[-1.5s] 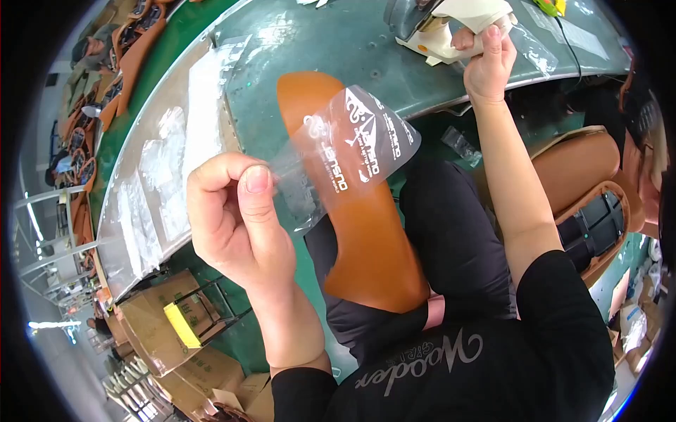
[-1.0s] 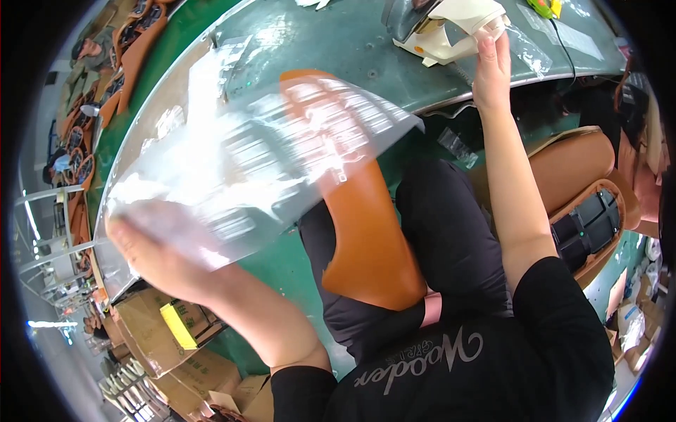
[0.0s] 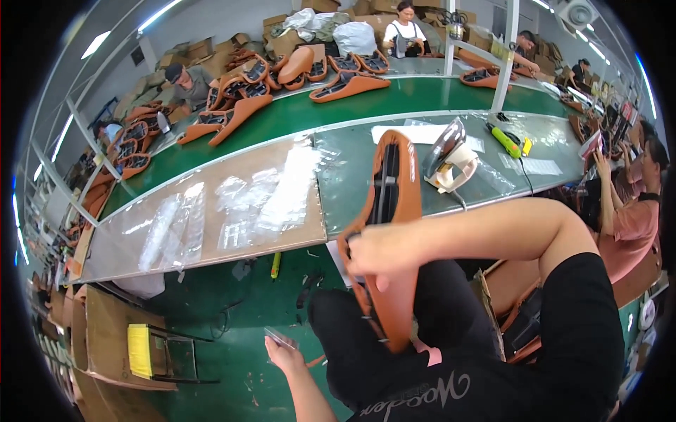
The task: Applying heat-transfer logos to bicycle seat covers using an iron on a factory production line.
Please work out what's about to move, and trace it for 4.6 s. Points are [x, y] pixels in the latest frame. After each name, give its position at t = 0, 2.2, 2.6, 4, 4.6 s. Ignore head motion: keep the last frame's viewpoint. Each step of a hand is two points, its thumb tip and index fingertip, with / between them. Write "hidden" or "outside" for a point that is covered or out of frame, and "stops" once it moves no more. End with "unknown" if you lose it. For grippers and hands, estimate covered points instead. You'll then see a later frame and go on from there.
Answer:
clear transfer film with white logos: [281, 340] hidden [335, 291] hidden hidden
brown bicycle seat: [386, 237] [306, 114] [306, 114] hidden hidden
brown bicycle seat: hidden [223, 114] [242, 110] [398, 263] [413, 275]
left hand: [266, 337]/[273, 336] [360, 286]/[355, 283] [326, 278]/[326, 279] [375, 277]/[382, 277] [384, 281]/[390, 285]
right hand: [384, 285]/[370, 267] [193, 81]/[196, 76] [206, 21]/[218, 24] [414, 260]/[415, 255] [434, 269]/[435, 270]

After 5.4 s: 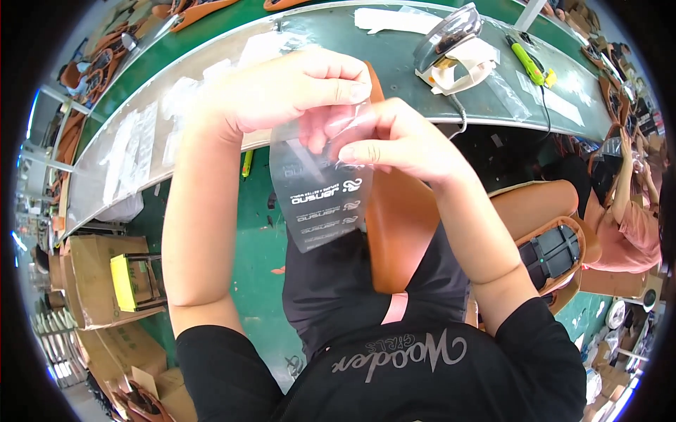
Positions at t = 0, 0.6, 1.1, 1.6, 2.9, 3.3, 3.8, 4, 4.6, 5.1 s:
clear transfer film with white logos: [320, 185] [382, 126] [373, 111] [377, 106] [388, 98] stops
brown bicycle seat: [399, 206] [399, 206] [399, 206] [399, 206] [388, 178] stops
left hand: [372, 93]/[358, 113] [354, 118]/[353, 123] [345, 101]/[339, 104] [348, 98]/[338, 100] [376, 139]/[362, 92] [378, 147]/[359, 88] [377, 146]/[358, 88] [379, 146]/[360, 89] [380, 143]/[366, 85] [383, 141]/[367, 84]
right hand: [345, 158]/[338, 154] [413, 132]/[415, 134] [401, 119]/[403, 126] [397, 116]/[398, 125] [400, 116]/[400, 123] [401, 115]/[404, 123] [401, 115]/[403, 122] [403, 115]/[405, 123] [512, 82]/[515, 80] [485, 63]/[477, 65]

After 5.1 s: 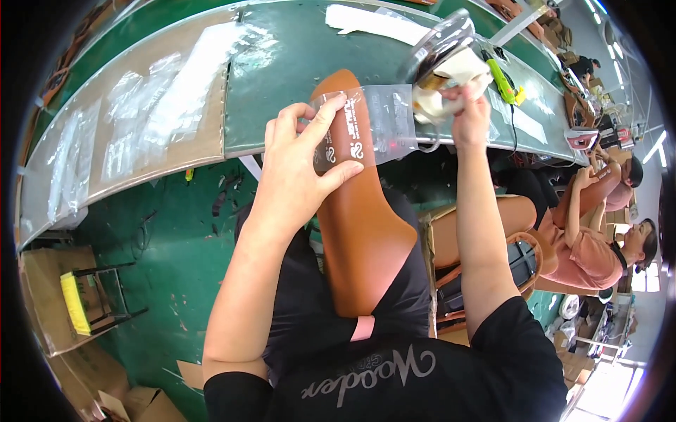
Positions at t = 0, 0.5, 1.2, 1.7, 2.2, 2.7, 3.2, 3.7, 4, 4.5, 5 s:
cream and chrome electric iron: [448, 70] [426, 119] [384, 141] [376, 133] [369, 116] [362, 96] [334, 82] [329, 74] [329, 72] [338, 70] [353, 78]
clear transfer film with white logos: [361, 127] [353, 128] [344, 121] [344, 125] [358, 142] [366, 135] [369, 132] [369, 131] [369, 130] [369, 130] [364, 125]
right hand: [467, 84]/[456, 84] [506, 157]/[514, 105] [487, 190]/[473, 108] [486, 181]/[467, 100] [485, 160]/[467, 84] [477, 144]/[466, 71] [462, 130]/[464, 63] [454, 111]/[457, 50] [449, 108]/[460, 51] [451, 103]/[470, 47] [467, 101]/[495, 51]

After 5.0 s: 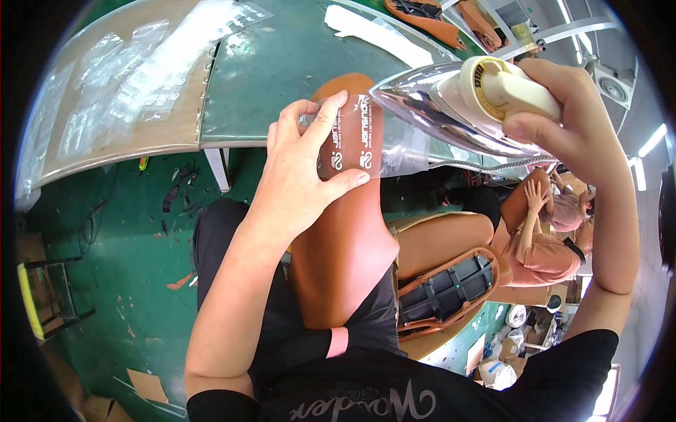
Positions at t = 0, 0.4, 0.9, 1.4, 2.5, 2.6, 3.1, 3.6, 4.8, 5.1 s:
cream and chrome electric iron: [470, 103] [450, 131] [443, 113] [445, 100] [450, 143] [450, 145] [465, 152] [506, 106] [457, 105] [457, 105]
right hand: [499, 137]/[519, 96] [488, 185]/[505, 129] [480, 161]/[502, 111] [474, 135]/[503, 97] [479, 197]/[495, 137] [479, 198]/[497, 140] [488, 205]/[500, 146] [533, 117]/[523, 111] [449, 143]/[437, 129] [409, 130]/[413, 128]

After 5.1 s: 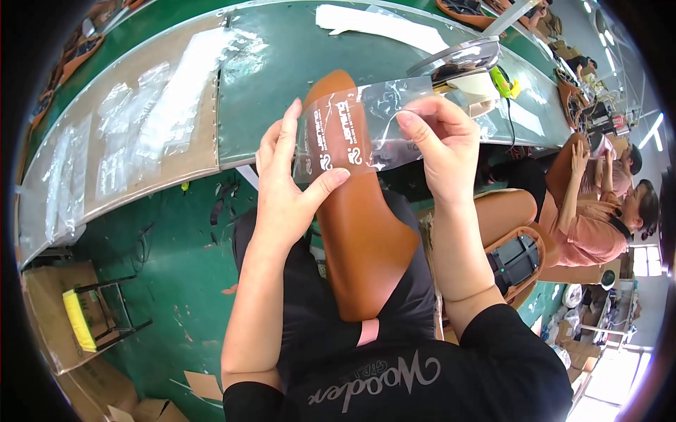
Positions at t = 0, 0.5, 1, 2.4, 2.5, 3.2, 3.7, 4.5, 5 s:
clear transfer film with white logos: [361, 129] [359, 131] [361, 132] [281, 253] [277, 255] [254, 144] [278, 143] [299, 232] [310, 306]
brown bicycle seat: [357, 209] [353, 204] [355, 203] [304, 212] [299, 215] [328, 203] [316, 210] [337, 218] [337, 218]
left hand: [350, 177]/[295, 105] [329, 168]/[288, 108] [333, 175]/[289, 109] [305, 267]/[278, 239] [299, 271]/[273, 243] [279, 151]/[271, 174] [292, 151]/[293, 160] [318, 218]/[327, 161] [370, 349]/[368, 322]
right hand: [400, 118]/[404, 115] [401, 128]/[411, 125] [403, 134]/[413, 128] [337, 198]/[352, 177] [337, 200]/[354, 178] [366, 243]/[359, 195] [315, 254]/[342, 200] [356, 227]/[274, 274] [404, 225]/[381, 244]

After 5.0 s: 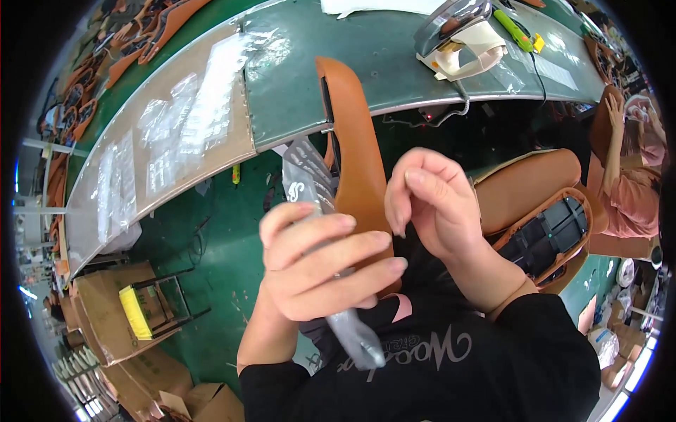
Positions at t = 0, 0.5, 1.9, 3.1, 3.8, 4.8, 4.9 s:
clear transfer film with white logos: [325, 248] [387, 214] [354, 125] [343, 114] [348, 107] [341, 109] [343, 108]
brown bicycle seat: [361, 179] [361, 179] [359, 194] [342, 176] [339, 166] stops
left hand: [383, 293]/[383, 267] [357, 306]/[353, 312] [333, 112]/[319, 116] [310, 106]/[295, 114] [330, 147]/[322, 100] [325, 151]/[314, 84] [326, 151]/[314, 82]
right hand: [415, 171]/[396, 191] [443, 135]/[410, 133] [351, 153]/[364, 113] [364, 122]/[367, 127] stops

